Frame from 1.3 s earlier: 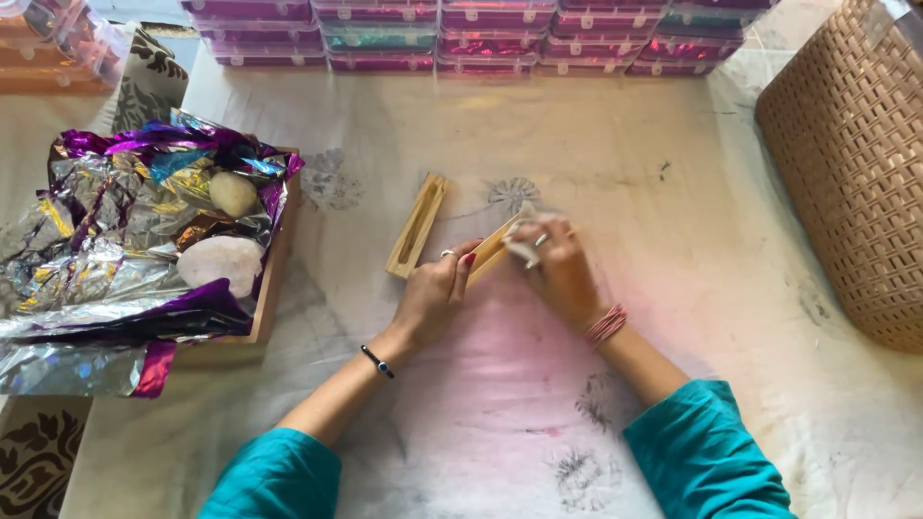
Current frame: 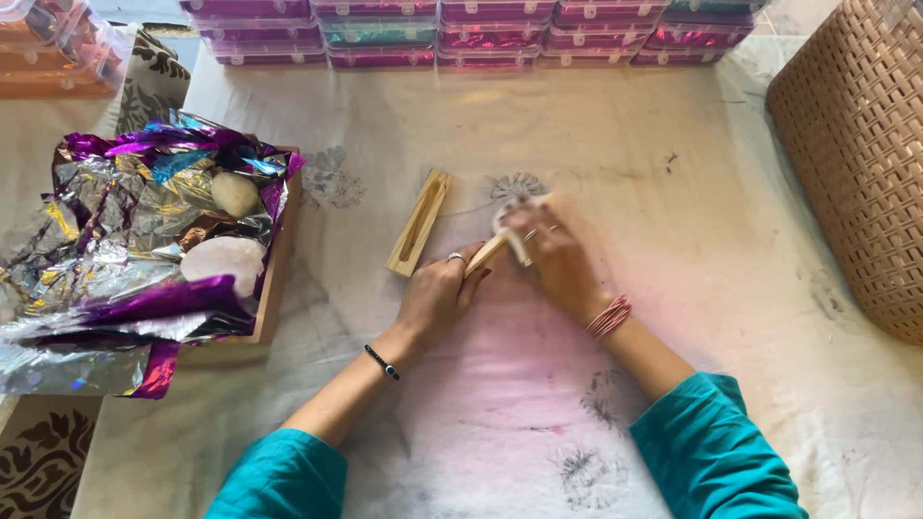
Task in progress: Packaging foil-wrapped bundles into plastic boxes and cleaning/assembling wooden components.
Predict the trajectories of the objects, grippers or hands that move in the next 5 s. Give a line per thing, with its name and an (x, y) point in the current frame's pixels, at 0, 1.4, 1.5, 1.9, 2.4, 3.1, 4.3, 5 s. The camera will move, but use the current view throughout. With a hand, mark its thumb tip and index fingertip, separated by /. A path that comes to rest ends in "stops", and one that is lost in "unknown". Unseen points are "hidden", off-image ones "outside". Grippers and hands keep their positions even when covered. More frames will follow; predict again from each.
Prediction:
grooved wooden case half: (499, 242) (449, 256) (442, 239) (496, 280) (495, 264) (511, 260) (516, 251) (489, 250)
small white cloth: (513, 229) (518, 248) (532, 236) (527, 240) (541, 227) (500, 263) (572, 217) (490, 252)
left hand: (486, 269)/(481, 245) (477, 260)/(482, 242) (463, 253)/(475, 249) (499, 273)/(514, 293) (477, 284)/(504, 261) (495, 293)/(472, 224) (483, 268)/(496, 243) (476, 265)/(476, 234)
right hand: (513, 243)/(503, 221) (522, 243)/(514, 233) (545, 224)/(531, 221) (544, 219)/(522, 218) (542, 232)/(539, 208) (480, 310)/(470, 257) (566, 215)/(575, 203) (506, 261)/(499, 226)

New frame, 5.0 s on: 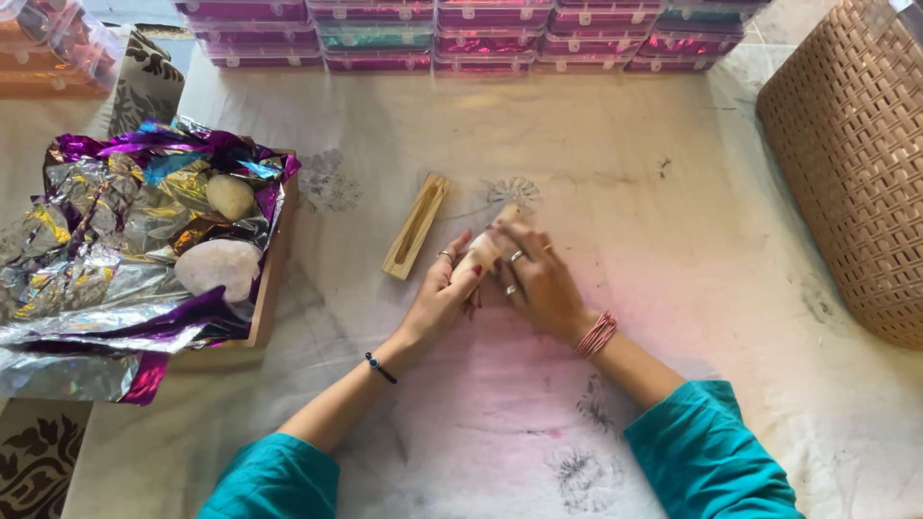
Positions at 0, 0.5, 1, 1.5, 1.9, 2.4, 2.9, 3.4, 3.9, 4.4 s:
grooved wooden case half: (486, 248) (492, 249) (493, 258) (500, 252) (498, 261) (478, 236) (478, 246) (471, 267) (479, 252) (481, 251)
grooved wooden case half: (415, 226) (415, 226) (415, 226) (415, 226) (415, 226) (405, 211) (416, 189) (468, 254) (484, 228) (482, 237)
small white cloth: (487, 249) (516, 231) (530, 233) (557, 227) (599, 219) stops
left hand: (473, 263)/(473, 232) (488, 277)/(482, 242) (483, 286)/(478, 238) (484, 287)/(478, 240) (489, 279)/(484, 243) (395, 233)/(398, 205) (404, 223)/(404, 207) (429, 224)/(436, 224) (448, 251)/(442, 211) (451, 261)/(449, 230)
right hand: (503, 259)/(496, 224) (517, 250)/(507, 227) (523, 242)/(527, 231) (554, 220)/(555, 209) (506, 272)/(498, 236) (527, 252)/(492, 222) (510, 258)/(504, 213) (500, 275)/(507, 232) (520, 240)/(522, 211) (520, 247)/(516, 220)

